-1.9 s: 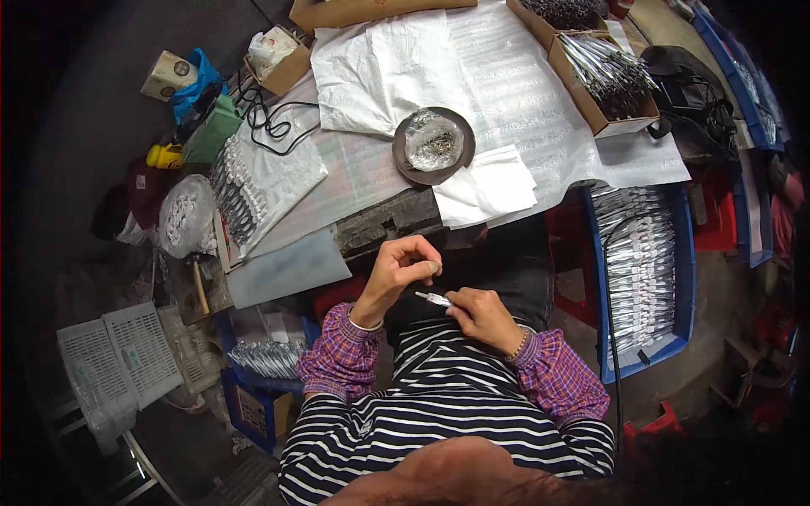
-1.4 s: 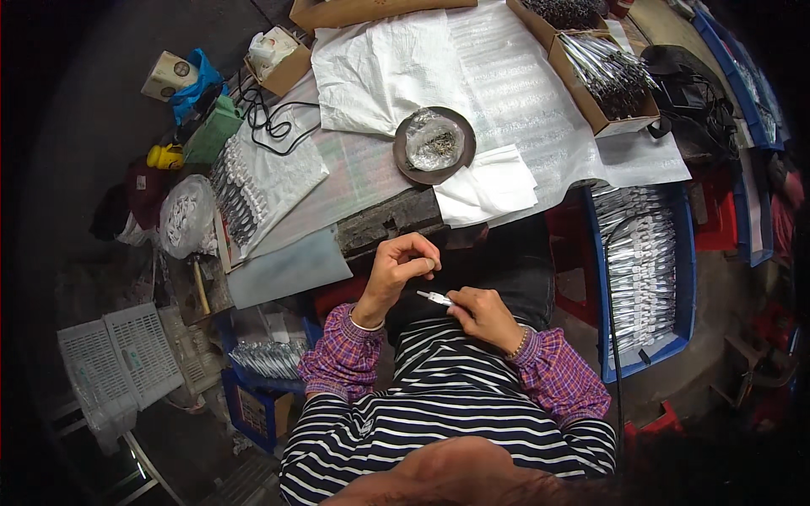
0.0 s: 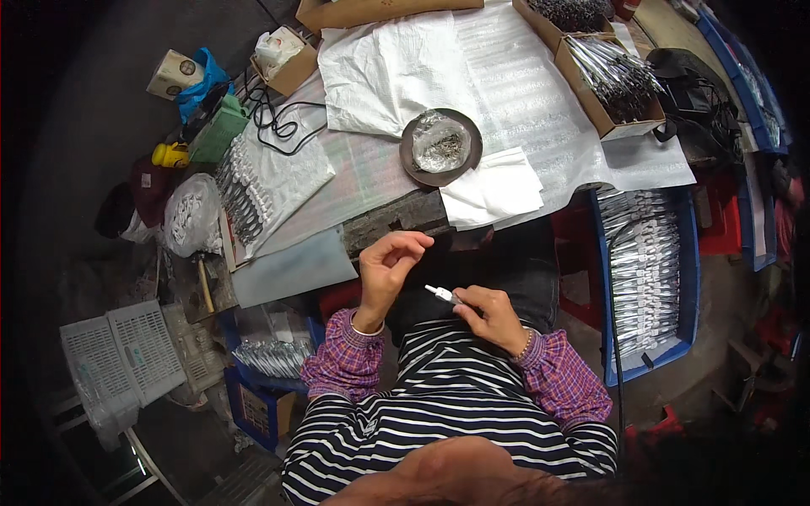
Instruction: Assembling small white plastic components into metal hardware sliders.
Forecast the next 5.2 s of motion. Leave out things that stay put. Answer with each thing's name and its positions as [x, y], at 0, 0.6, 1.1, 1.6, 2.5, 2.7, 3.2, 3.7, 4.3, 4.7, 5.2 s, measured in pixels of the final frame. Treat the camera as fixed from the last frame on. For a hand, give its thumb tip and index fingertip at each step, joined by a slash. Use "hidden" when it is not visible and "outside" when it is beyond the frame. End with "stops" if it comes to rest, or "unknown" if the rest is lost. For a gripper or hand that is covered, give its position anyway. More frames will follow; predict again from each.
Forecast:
metal slider with white plastic tip: [445, 295] [447, 300] [448, 296] [444, 303] [451, 284] [448, 289] [457, 280] stops
right hand: [460, 311]/[456, 299] [459, 307]/[452, 293] [460, 306]/[454, 290] [454, 313]/[447, 297] [456, 300]/[453, 290] [454, 301]/[452, 295] [462, 292]/[456, 288] [465, 288]/[459, 279] [465, 292]/[465, 278] stops

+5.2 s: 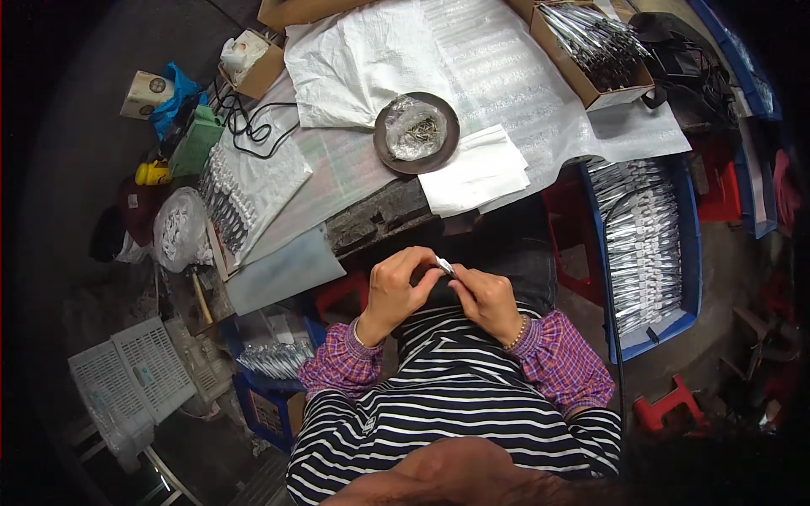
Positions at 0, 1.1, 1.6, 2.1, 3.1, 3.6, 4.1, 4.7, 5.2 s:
left hand: [436, 271]/[431, 262] [441, 278]/[442, 266] [447, 275]/[448, 264] [444, 271]/[447, 256] [412, 135]/[413, 130] [430, 250]/[435, 243] [445, 266]/[448, 260] [445, 270]/[445, 264] [444, 273]/[443, 267]

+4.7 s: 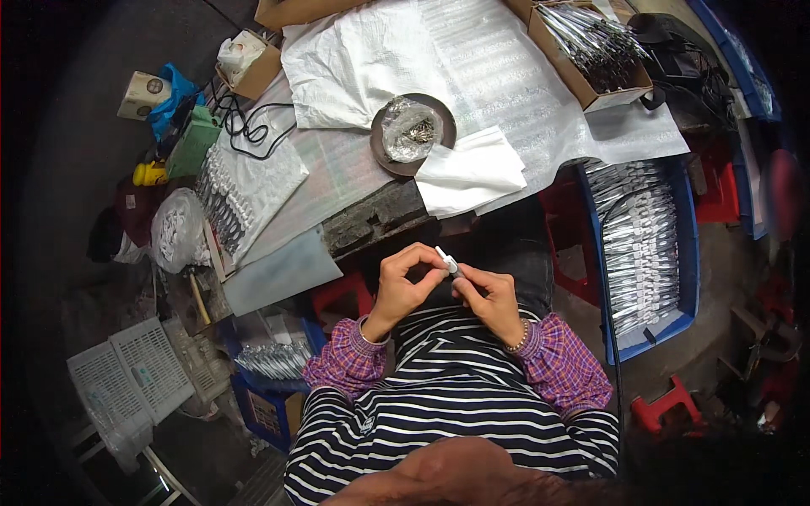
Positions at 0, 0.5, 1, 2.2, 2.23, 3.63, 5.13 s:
metal slider with white plastic tip: [452, 267] [451, 269] [450, 268] [449, 281] [449, 281] [458, 293] [456, 294]
left hand: [442, 271]/[441, 265] [441, 274]/[439, 268] [441, 273]/[439, 268] [435, 277]/[441, 267] [436, 278]/[441, 269] [446, 290]/[449, 283] [504, 182]/[524, 165]
right hand: [458, 282]/[453, 265] [457, 285]/[453, 268] [457, 284]/[454, 268] [455, 287]/[445, 281] [455, 288]/[445, 282] [458, 288]/[448, 292] [457, 293]/[447, 293]

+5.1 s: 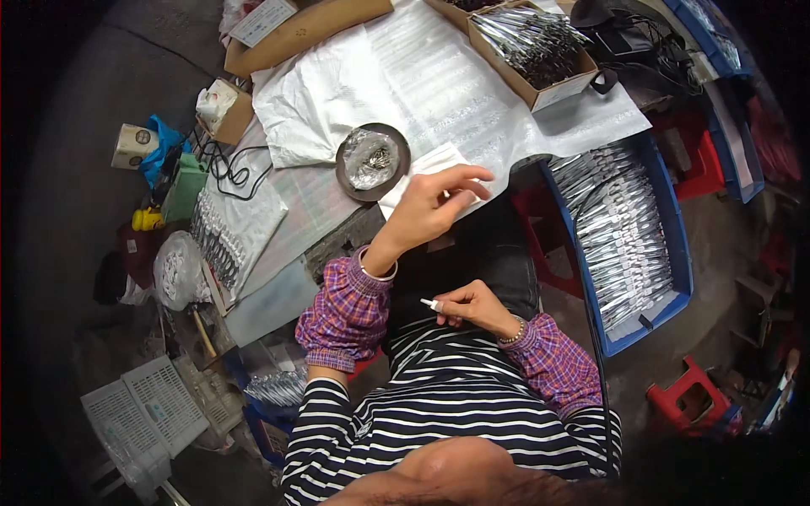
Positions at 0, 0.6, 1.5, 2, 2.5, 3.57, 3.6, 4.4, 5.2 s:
metal slider with white plastic tip: [437, 306] [436, 302] [446, 294] [445, 298] [441, 281] [248, 288] [248, 288] [243, 281] [238, 287]
left hand: [462, 193]/[478, 174] [416, 208]/[429, 194] [431, 292]/[435, 284] [430, 295]/[434, 288] [433, 289]/[435, 275] [257, 287]/[252, 279] [257, 287]/[252, 279] [251, 278]/[245, 270] [245, 284]/[241, 275]
right hand: [437, 305]/[429, 306] [436, 300]/[428, 301] [445, 290]/[435, 292] [443, 297]/[434, 299] [449, 284]/[444, 280] [448, 290]/[441, 286] [447, 291]/[440, 286] [396, 302]/[385, 297] [288, 269]/[276, 265]

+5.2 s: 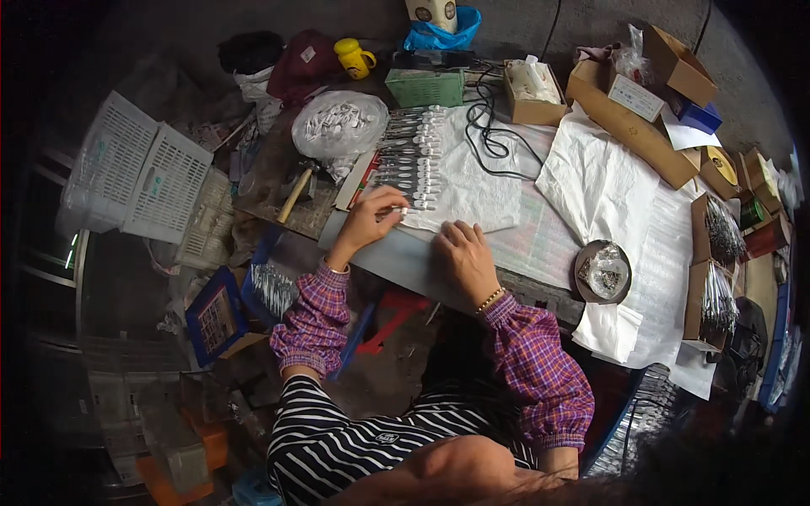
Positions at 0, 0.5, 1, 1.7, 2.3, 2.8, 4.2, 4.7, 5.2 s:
left hand: [402, 215]/[409, 206] [414, 214]/[413, 205] [425, 213]/[432, 210] [524, 333]/[530, 333] [521, 372]/[530, 377] [535, 357]/[537, 356] [529, 340]/[532, 338] stops
right hand: [450, 250]/[443, 234] [456, 280]/[442, 255] [648, 474]/[611, 462] [552, 432]/[534, 419] [546, 405]/[548, 392] [647, 346]/[661, 333] [701, 292]/[705, 290] [704, 290]/[705, 290] [705, 286]/[701, 290]

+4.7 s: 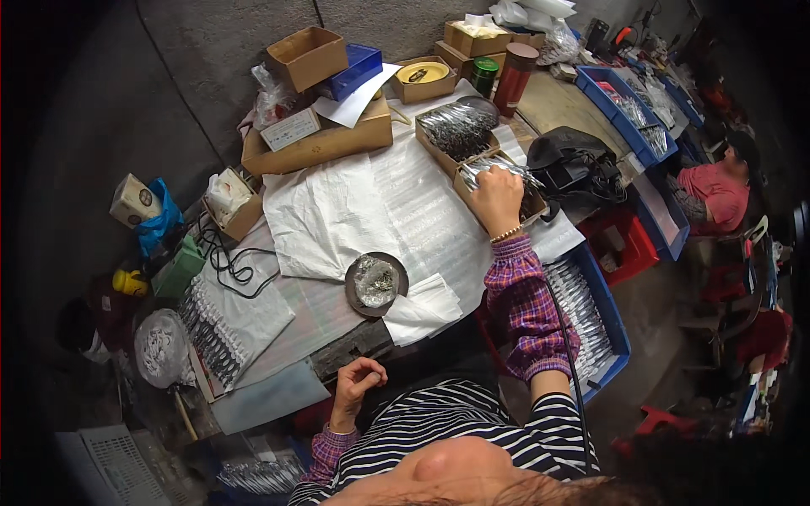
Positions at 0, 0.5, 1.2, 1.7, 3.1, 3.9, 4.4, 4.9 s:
right hand: [482, 187]/[483, 185] [477, 185]/[476, 192] [476, 189]/[477, 194] [466, 191]/[465, 194] [402, 379]/[394, 374] stops

